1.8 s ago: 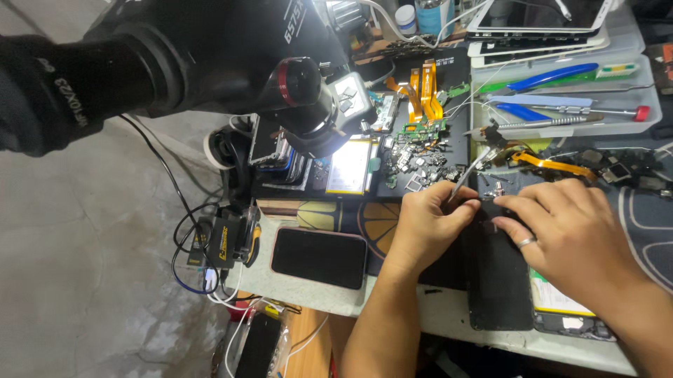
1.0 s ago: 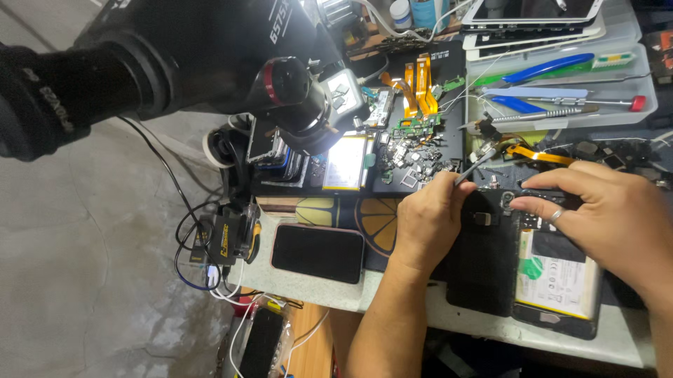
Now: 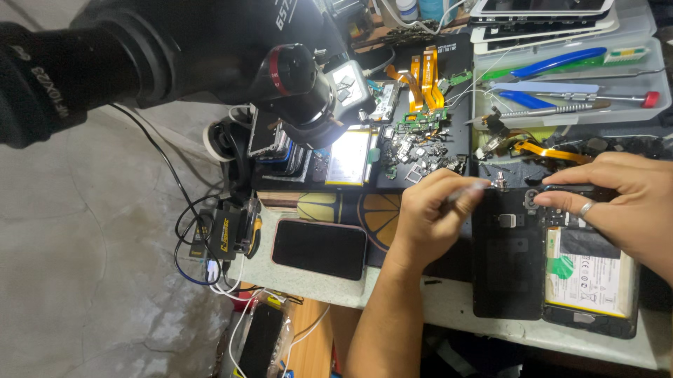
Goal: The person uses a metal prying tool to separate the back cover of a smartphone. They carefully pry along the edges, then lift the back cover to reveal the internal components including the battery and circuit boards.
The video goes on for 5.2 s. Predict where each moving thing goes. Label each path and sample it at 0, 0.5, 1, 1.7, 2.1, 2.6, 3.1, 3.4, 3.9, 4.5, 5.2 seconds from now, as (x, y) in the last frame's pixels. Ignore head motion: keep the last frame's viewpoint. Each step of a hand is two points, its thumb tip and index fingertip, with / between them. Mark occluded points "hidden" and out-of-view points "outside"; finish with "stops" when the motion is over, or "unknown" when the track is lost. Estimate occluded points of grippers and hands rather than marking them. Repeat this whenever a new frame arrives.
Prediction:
metal prying tool: (459, 193) (490, 212) (501, 210) (471, 195) (486, 206) (496, 195) (493, 198) (498, 201) (457, 198) (452, 188) (497, 206)
black phone back cover: (508, 253) (510, 254) (510, 257) (515, 248) (518, 263) (517, 264) (514, 259) (511, 257) (505, 251) (505, 251) (523, 263)
opened smartphone body with exposed battery: (589, 262) (591, 264) (591, 265) (596, 259) (598, 272) (599, 271) (596, 268) (593, 268) (590, 268) (582, 265) (601, 273)
left hand: (477, 188)/(483, 181) (478, 196)/(486, 188) (491, 203)/(480, 200) (492, 193)/(487, 172) (481, 204)/(485, 196) (485, 198)/(478, 202) (487, 196)/(485, 195) (488, 191)/(489, 193) (467, 184)/(463, 185) (471, 179)/(466, 169) (487, 206)/(484, 203)
right hand: (543, 204)/(550, 186) (544, 206)/(551, 185) (548, 206)/(554, 187) (555, 196)/(565, 178) (537, 213)/(549, 195) (541, 212)/(552, 193) (540, 211)/(551, 193) (547, 209)/(553, 192) (545, 203)/(561, 190) (546, 201)/(550, 190) (537, 214)/(549, 198)

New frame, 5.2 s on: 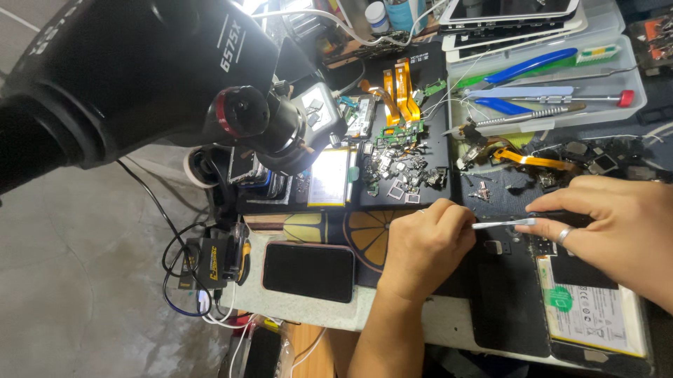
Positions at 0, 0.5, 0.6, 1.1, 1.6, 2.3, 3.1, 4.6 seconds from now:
metal prying tool: (480, 225) (485, 222) (475, 224) (483, 227) (482, 230) (455, 215) (480, 225) hidden
black phone back cover: (509, 283) (503, 280) (509, 280) (506, 279) (508, 285) (499, 278) (495, 279) (488, 270)
opened smartphone body with exposed battery: (589, 293) (585, 290) (594, 291) (588, 289) (590, 296) (584, 288) (580, 287) (569, 278)
left hand: (470, 224)/(466, 223) (478, 221)/(470, 216) (479, 222)/(473, 210) (475, 225)/(474, 214) (471, 227)/(467, 226) (464, 211)/(458, 206) (467, 214)/(470, 210) (498, 238)/(501, 222)
right hand: (523, 229)/(535, 212) (527, 227)/(540, 212) (532, 223)/(543, 208) (531, 225)/(544, 208) (529, 229)/(538, 216) (532, 221)/(542, 210) (528, 220)/(537, 208) (535, 208)/(537, 193)

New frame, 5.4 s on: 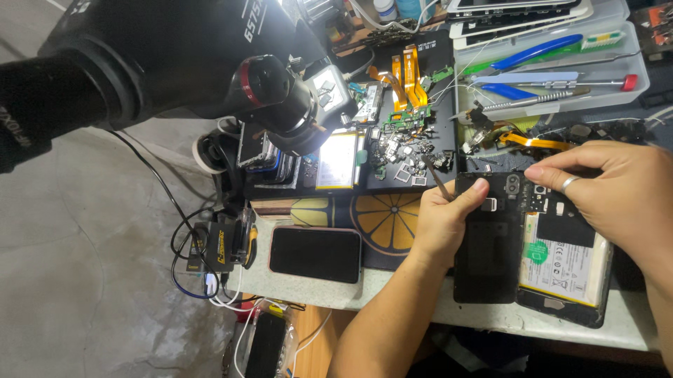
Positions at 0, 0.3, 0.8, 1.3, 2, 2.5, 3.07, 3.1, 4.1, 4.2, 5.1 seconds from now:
metal prying tool: (446, 192) (444, 195) (440, 194) (431, 193) (391, 193) (364, 193) (382, 189) (382, 189) (429, 208) (432, 198) (447, 190)
black phone back cover: (489, 238) (488, 238) (486, 237) (478, 229) (456, 213) (439, 207) (487, 168) (487, 168) (532, 196) (546, 197) (549, 176)
opened smartphone body with exposed battery: (566, 248) (564, 247) (561, 246) (571, 241) (601, 221) (605, 231) (568, 218) (567, 219) (554, 258) stops
left hand: (484, 184)/(494, 184) (480, 183)/(492, 183) (476, 182)/(488, 182) (463, 175)/(474, 179) (415, 169)/(425, 166) (376, 173)/(392, 158) (410, 170)/(400, 178) (410, 170)/(400, 178) (448, 185)/(432, 189) (465, 194)/(444, 194) (478, 190)/(473, 193)
right hand: (534, 171)/(539, 166) (531, 172)/(537, 165) (533, 170)/(537, 163) (554, 162)/(561, 154) (612, 135)/(596, 162) (612, 145)/(601, 157) (608, 164)/(590, 159) (605, 167)/(588, 160) (574, 176)/(580, 153) (586, 168)/(594, 153) (518, 223)/(515, 209)

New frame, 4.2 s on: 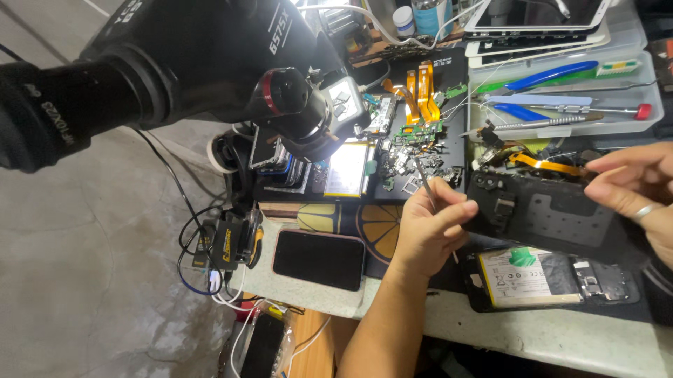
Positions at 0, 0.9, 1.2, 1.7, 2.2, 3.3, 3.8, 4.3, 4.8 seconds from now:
metal prying tool: (437, 209) (452, 202) (462, 193) (466, 232) (438, 218) (479, 257) (491, 268) (480, 255) (492, 269)
black phone back cover: (549, 217) (554, 197) (569, 188) (599, 173) (602, 168) (623, 162) stops
left hand: (470, 208)/(449, 207) (482, 206)/(477, 207) (455, 190)/(474, 201) (460, 219)/(478, 192) (477, 208)/(481, 197) (511, 219)/(513, 210) (511, 225)/(519, 213) (515, 211)/(512, 208) (507, 220)/(516, 209)
right hand: (591, 192)/(600, 178) (520, 240)/(518, 227) (536, 217)/(531, 204) (574, 190)/(555, 173) (576, 183)/(560, 160) (583, 187)/(554, 154) (571, 194)/(560, 160) (568, 193)/(559, 159) (557, 199)/(561, 159)

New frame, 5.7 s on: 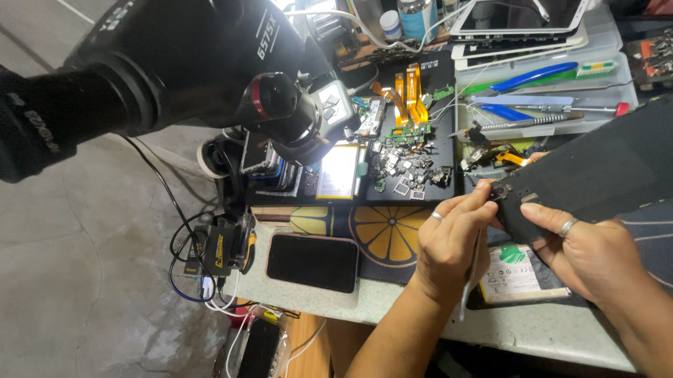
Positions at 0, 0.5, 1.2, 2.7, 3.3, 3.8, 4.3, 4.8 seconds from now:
metal prying tool: (472, 268) (461, 268) (436, 237) (417, 225) (455, 255) (468, 265) (452, 255) (427, 212)
black phone back cover: (591, 172) (582, 176) (576, 166) (575, 166) (585, 166) (581, 172) (576, 174) (575, 164)
left hand: (481, 210)/(488, 205) (476, 208)/(480, 205) (472, 202)/(472, 198) (455, 199)/(453, 191) (481, 205)/(481, 202) (474, 210)/(482, 199) (476, 203)/(476, 194) (448, 189)/(456, 198)
right hand: (535, 210)/(538, 168) (528, 208)/(532, 165) (529, 195)/(521, 159) (527, 199)/(519, 160) (532, 201)/(522, 160) (526, 211)/(523, 171) (522, 205)/(523, 168) (534, 201)/(524, 167)

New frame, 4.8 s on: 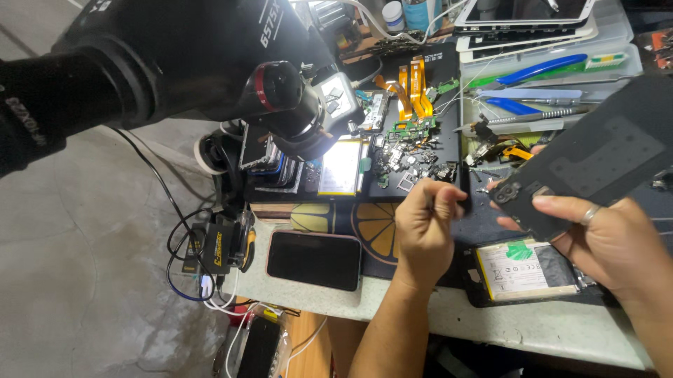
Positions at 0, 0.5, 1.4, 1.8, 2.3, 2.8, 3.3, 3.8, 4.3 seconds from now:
metal prying tool: (433, 210) (476, 222) (502, 228) (498, 226) (512, 238) (513, 252) (449, 228) (480, 218) (491, 216)
black phone back cover: (587, 160) (575, 165) (558, 164) (571, 158) (549, 168) (545, 171) (554, 168) (556, 167) (547, 173)
left hand: (455, 186)/(463, 195) (494, 217)/(490, 204) (500, 225)/(496, 214) (507, 228)/(500, 210) (507, 238)/(495, 225) (505, 240)/(496, 236) (473, 222)/(463, 229) (502, 224)/(496, 216) (497, 225)/(490, 214)
right hand: (544, 198)/(533, 163) (530, 215)/(525, 200) (521, 213)/(523, 195) (531, 207)/(531, 190) (520, 219)/(521, 197) (525, 222)/(528, 211) (540, 219)/(527, 195) (527, 224)/(524, 194) (519, 225)/(519, 200)

